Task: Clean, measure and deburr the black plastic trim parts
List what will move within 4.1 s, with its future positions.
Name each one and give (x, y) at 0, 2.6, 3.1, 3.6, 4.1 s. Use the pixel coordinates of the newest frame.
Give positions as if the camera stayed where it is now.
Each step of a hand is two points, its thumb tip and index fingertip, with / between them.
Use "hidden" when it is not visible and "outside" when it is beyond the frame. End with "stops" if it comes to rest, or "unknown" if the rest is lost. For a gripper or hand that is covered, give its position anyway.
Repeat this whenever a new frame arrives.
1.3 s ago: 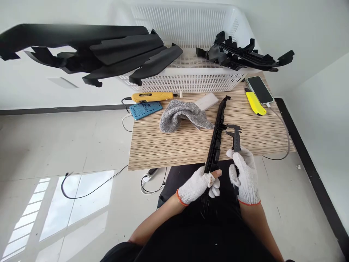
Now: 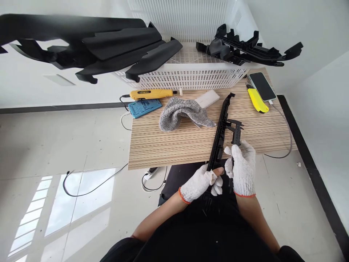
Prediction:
black caliper: (236, 137) (257, 99) (247, 101) (240, 135) (234, 123)
long black plastic trim part: (219, 138) (112, 50) (119, 54) stops
left hand: (227, 166)/(219, 182) (141, 31)/(118, 27) unknown
right hand: (231, 142)/(235, 145) (249, 110)/(252, 117) (244, 113)/(245, 118) (246, 143)/(246, 144) (240, 134)/(242, 135)

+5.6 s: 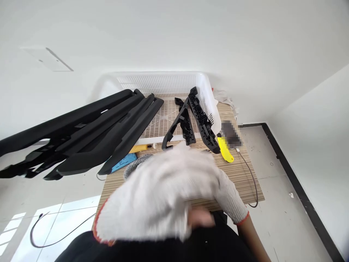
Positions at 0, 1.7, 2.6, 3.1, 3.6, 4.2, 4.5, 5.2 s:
black caliper: hidden (145, 216) (274, 215) (309, 215) (324, 151) (302, 133) (299, 131) (305, 127)
long black plastic trim part: (176, 122) (259, 155) (293, 145) (240, 160) (242, 164) (240, 163) (237, 163) (236, 162)
left hand: (212, 201)/(218, 188) (152, 148)/(159, 118) (230, 217)/(225, 208) (218, 198)/(216, 194) (217, 201)/(216, 196) (216, 199)/(214, 194) stops

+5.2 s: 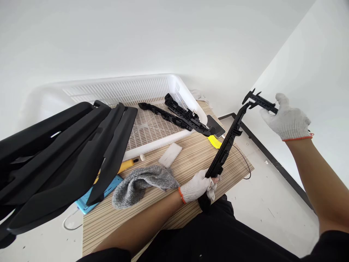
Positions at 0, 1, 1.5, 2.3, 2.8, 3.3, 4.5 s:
black caliper: (264, 104) (252, 122) (241, 141) (234, 152) (232, 152) (238, 126) (229, 150)
long black plastic trim part: (227, 146) (225, 147) (222, 146) (218, 145) (219, 146) (222, 149) (218, 139)
right hand: (265, 112)/(280, 98) (252, 129)/(266, 112) (244, 146)/(248, 128) (241, 154)/(244, 138) (240, 155)/(238, 142) (228, 133)/(235, 139) (238, 153)/(234, 139)

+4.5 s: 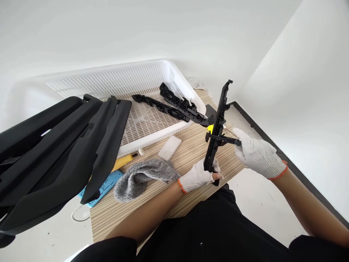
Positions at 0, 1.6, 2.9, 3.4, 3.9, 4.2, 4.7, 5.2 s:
black caliper: (229, 140) (225, 155) hidden (210, 142) stops
long black plastic trim part: (218, 130) (216, 134) (220, 126) (241, 105) (238, 104) (220, 117) (208, 128) (203, 131)
yellow utility knife: (210, 129) (210, 129) (210, 129) (210, 129) (211, 130) (233, 132) (234, 154) (226, 158)
left hand: (224, 178)/(216, 167) (227, 186)/(216, 168) (226, 187)/(220, 166) (226, 191)/(223, 170) (224, 186)/(223, 168) (221, 183)/(219, 161) (216, 164)/(215, 151) (201, 146)/(210, 148)
right hand: (239, 143)/(235, 128) (230, 156)/(234, 140) unknown

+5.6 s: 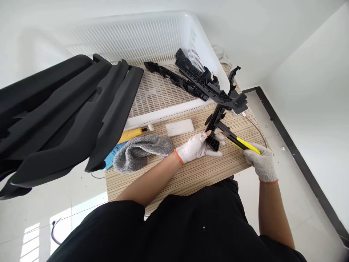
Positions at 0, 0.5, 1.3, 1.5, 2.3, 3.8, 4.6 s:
yellow utility knife: (246, 146) (242, 151) (237, 141) (235, 142) (238, 140) (233, 143) (227, 146)
left hand: (211, 131)/(217, 134) (213, 131)/(217, 129) (212, 131)/(217, 127) (212, 134)/(217, 127) (209, 126)/(211, 133) (212, 132)/(214, 131) (213, 130)/(215, 131)
right hand: (243, 154)/(240, 148) (241, 154)/(239, 147) (239, 146)/(238, 140) (240, 147)/(238, 141) (241, 148)/(238, 141) (237, 146)/(239, 150) (233, 150)/(226, 140)

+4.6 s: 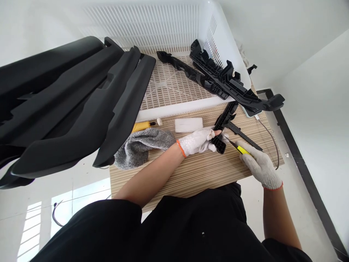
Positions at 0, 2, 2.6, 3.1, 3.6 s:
yellow utility knife: (242, 151) (253, 152) (241, 149) (247, 144) (246, 148)
left hand: (224, 131)/(226, 132) (226, 138)/(225, 132) (218, 115)/(229, 128) (222, 120)/(230, 128) (222, 124)/(228, 126)
right hand: (242, 154)/(235, 142) (243, 155)/(244, 145) (237, 153)/(236, 145) (241, 150)/(240, 141) (243, 149)/(244, 142)

